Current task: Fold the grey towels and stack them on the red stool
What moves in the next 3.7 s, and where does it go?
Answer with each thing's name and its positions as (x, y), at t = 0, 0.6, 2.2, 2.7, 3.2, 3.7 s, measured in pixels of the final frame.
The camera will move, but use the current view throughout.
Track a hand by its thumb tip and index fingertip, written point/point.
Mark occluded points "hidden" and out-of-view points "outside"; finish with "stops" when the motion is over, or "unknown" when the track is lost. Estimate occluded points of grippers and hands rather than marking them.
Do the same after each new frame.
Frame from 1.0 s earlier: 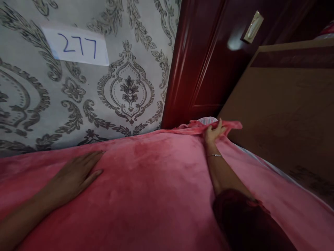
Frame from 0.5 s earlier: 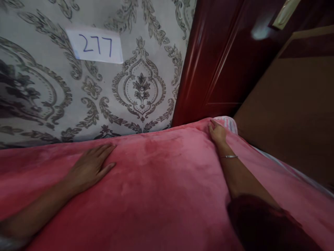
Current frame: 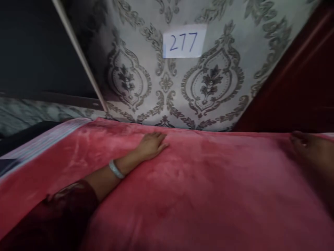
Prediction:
pink fleece blanket: (183, 192) (173, 186) (167, 189) (169, 188) stops
left hand: (166, 144)/(164, 136) (125, 129)/(131, 125) (103, 147)/(109, 133) unknown

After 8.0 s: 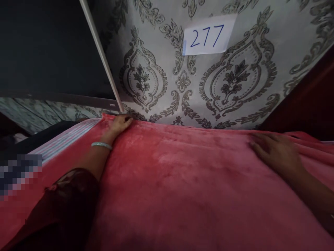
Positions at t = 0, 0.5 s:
pink fleece blanket: (185, 192) (194, 195)
left hand: (132, 119)/(133, 119) (151, 128)/(153, 127)
right hand: (250, 141)/(249, 136) (238, 148)/(232, 138)

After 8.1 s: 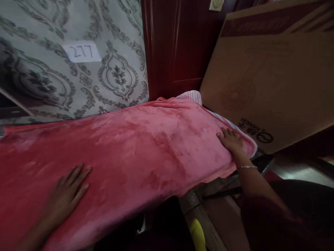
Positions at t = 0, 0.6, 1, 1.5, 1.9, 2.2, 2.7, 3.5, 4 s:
pink fleece blanket: (120, 157) (120, 157) (120, 157) (120, 157) (120, 157) (120, 157) (127, 169) (123, 170) (121, 169)
left hand: (81, 187)/(87, 170) (90, 185)/(92, 170) (94, 208)/(98, 186) (47, 209)/(61, 198) (17, 200)/(28, 193) (40, 191)/(45, 187) (35, 186)/(41, 187) (31, 170)/(38, 167) (27, 169)/(35, 163)
right hand: (218, 134)/(221, 130) (198, 148)/(200, 141) (167, 175)/(165, 162) unknown

